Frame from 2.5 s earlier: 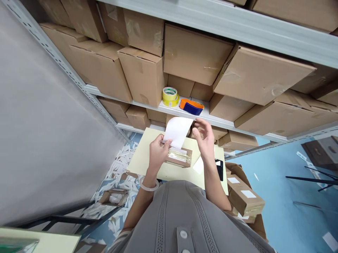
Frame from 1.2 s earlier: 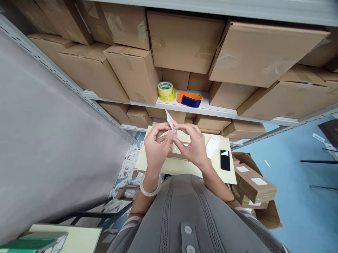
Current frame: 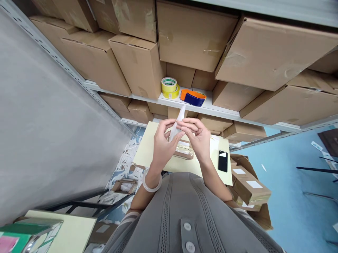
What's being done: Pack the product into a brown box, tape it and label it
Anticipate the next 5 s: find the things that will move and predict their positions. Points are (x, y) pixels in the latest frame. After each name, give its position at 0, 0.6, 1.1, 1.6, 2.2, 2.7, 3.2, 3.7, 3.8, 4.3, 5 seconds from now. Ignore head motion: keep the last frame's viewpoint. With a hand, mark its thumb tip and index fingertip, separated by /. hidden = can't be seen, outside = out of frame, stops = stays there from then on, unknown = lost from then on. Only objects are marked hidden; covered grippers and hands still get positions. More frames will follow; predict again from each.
white shipping label: (177, 125) (185, 123) (163, 120) (156, 119) (174, 141) (181, 144) (166, 143) (171, 142) (171, 143) (183, 140) (172, 124)
folded strip of white labels: hidden hidden (196, 116) (192, 119) (202, 131) (205, 133) (210, 143) (209, 154) (208, 152) (207, 148) (207, 148)
left hand: (183, 132)/(177, 121) (181, 133)/(183, 123) (163, 126)/(154, 119) (157, 125)/(151, 119) (172, 134)/(168, 125) (178, 137)/(180, 139) (163, 129)/(164, 130) (169, 130)/(168, 132) (170, 129)/(169, 131) (176, 130)/(174, 132) (164, 130)/(165, 130)
right hand: (185, 127)/(184, 121) (186, 128)/(188, 122) (205, 124)/(204, 126) (205, 124)/(212, 119) (175, 135)/(176, 138) (180, 134)/(179, 139) (218, 126)/(215, 128) (217, 148)/(217, 149) (216, 144)/(216, 146) (186, 133)/(184, 134) (171, 133)/(165, 127)

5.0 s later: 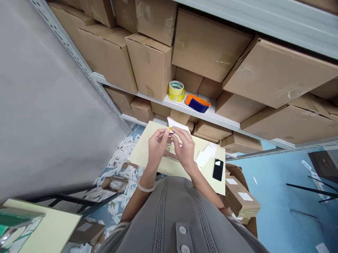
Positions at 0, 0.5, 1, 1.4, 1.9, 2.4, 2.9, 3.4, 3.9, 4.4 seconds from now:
white shipping label: (177, 128) (170, 141) (174, 138) (177, 128) (174, 132) (175, 137) (170, 140) (173, 138) (184, 145) (181, 149)
white label backing paper: hidden hidden (167, 131) (153, 132) (95, 145) (96, 148) hidden hidden hidden hidden
left hand: (169, 132)/(169, 133) (169, 134)/(169, 137) (168, 136)/(170, 139) (144, 139)/(145, 140) (90, 153)/(91, 153) (94, 152)/(95, 153) (139, 138)/(145, 138) (169, 137)/(167, 134) (179, 146)/(180, 142) (172, 147)/(169, 144)
right hand: (176, 137)/(170, 130) (172, 138)/(167, 134) (182, 132)/(180, 134) (191, 128)/(188, 130) (186, 128)/(186, 130) (187, 131)/(187, 133) (178, 137)/(176, 138) (184, 143)/(184, 138) (196, 144)/(196, 145) (192, 146)/(193, 148)

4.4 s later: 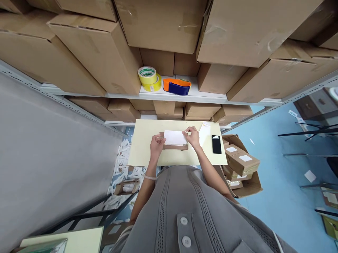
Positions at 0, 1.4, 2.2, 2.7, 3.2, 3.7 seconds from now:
white shipping label: (174, 138) (174, 138) (174, 139) (173, 139) (173, 139) (183, 149)
small taped brown box: (174, 142) (174, 142) (174, 142) (173, 140) (173, 141) (182, 150)
left hand: (165, 139)/(161, 137) (164, 141)/(163, 139) (167, 143)/(166, 136) (167, 142)/(165, 135) (164, 145)/(155, 138) (171, 152)/(168, 145)
right hand: (184, 132)/(185, 134) (182, 134)/(183, 133) (182, 144)/(185, 134) (181, 144)/(187, 132) (184, 143)/(187, 142) (193, 158)/(194, 156)

